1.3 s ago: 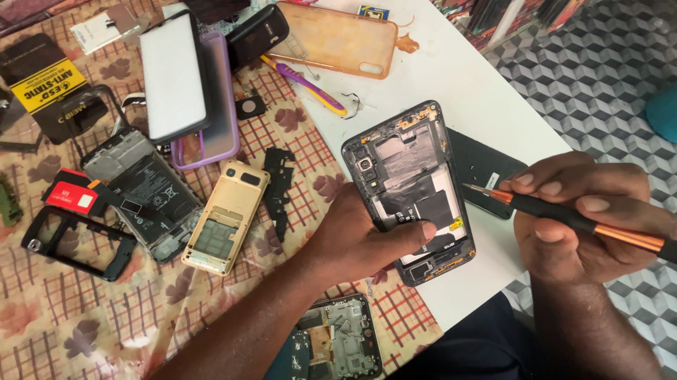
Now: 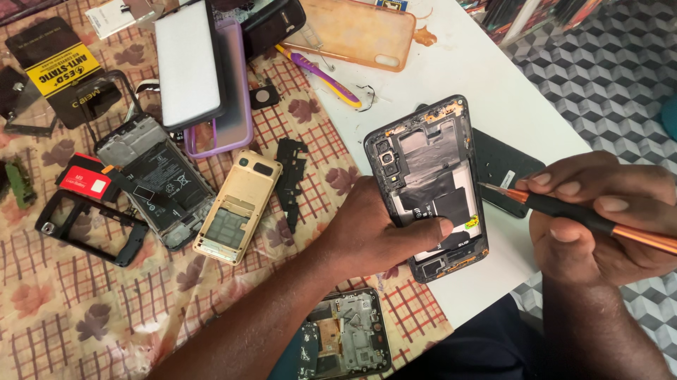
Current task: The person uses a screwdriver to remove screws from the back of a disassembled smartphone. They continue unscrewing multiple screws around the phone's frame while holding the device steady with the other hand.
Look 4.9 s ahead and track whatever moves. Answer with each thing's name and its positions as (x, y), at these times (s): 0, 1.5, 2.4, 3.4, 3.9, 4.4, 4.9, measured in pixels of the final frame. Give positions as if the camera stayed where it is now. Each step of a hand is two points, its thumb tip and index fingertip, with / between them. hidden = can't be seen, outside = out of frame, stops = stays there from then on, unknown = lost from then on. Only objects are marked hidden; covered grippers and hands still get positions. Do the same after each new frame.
opened black smartphone with triple camera and yellow sticker: (429, 190) (434, 222) stops
orange and black screwdriver: (592, 222) (615, 155) (610, 138) (607, 142) (606, 147) stops
left hand: (445, 230)/(447, 199) (430, 242)/(450, 189) stops
right hand: (564, 231)/(608, 200) (584, 166)/outside (569, 141)/(653, 120) (556, 152)/(653, 119) (565, 148)/(641, 122) (572, 154)/(661, 126) (583, 150)/(635, 127)

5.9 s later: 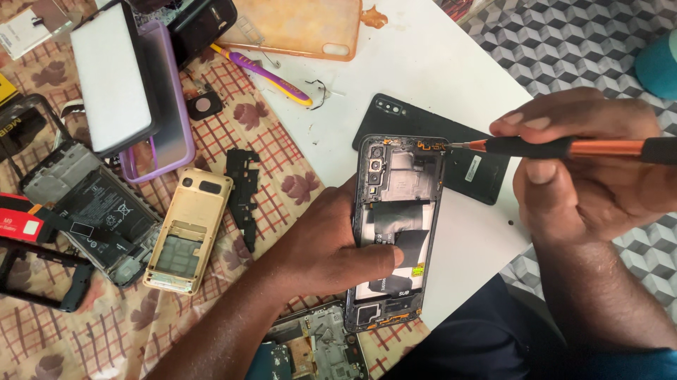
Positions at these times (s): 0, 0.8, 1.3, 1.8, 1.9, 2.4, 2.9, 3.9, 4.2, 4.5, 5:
orange and black screwdriver: (571, 148) (574, 151) (573, 154) (571, 146) (571, 150) (575, 148) (575, 131) (575, 132) (576, 138) (575, 138) (571, 137)
right hand: (535, 151)/(656, 127) (533, 167)/outside (511, 164)/(670, 127) (518, 156)/outside (525, 159)/outside (527, 152)/outside (529, 149)/outside (531, 146)/outside (530, 147)/outside (529, 147)/outside (526, 146)/outside

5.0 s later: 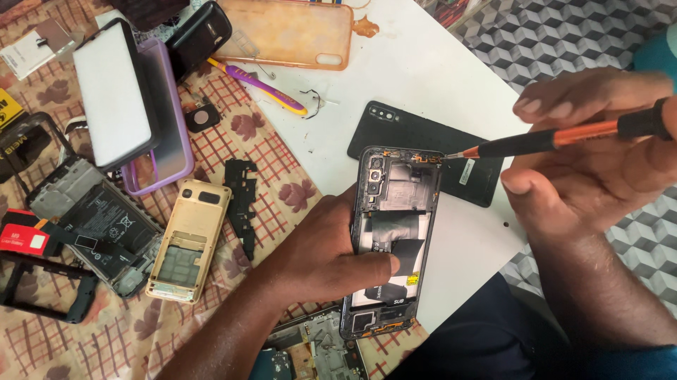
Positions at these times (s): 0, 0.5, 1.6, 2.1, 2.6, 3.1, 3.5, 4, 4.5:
right hand: (516, 149)/(658, 95) (504, 148)/(654, 95) (513, 153)/(645, 116) (518, 153)/(659, 107) (520, 151)/(661, 94) (514, 150)/(665, 92) (507, 167)/(664, 103) (522, 156)/(663, 109) (523, 162)/(665, 115)

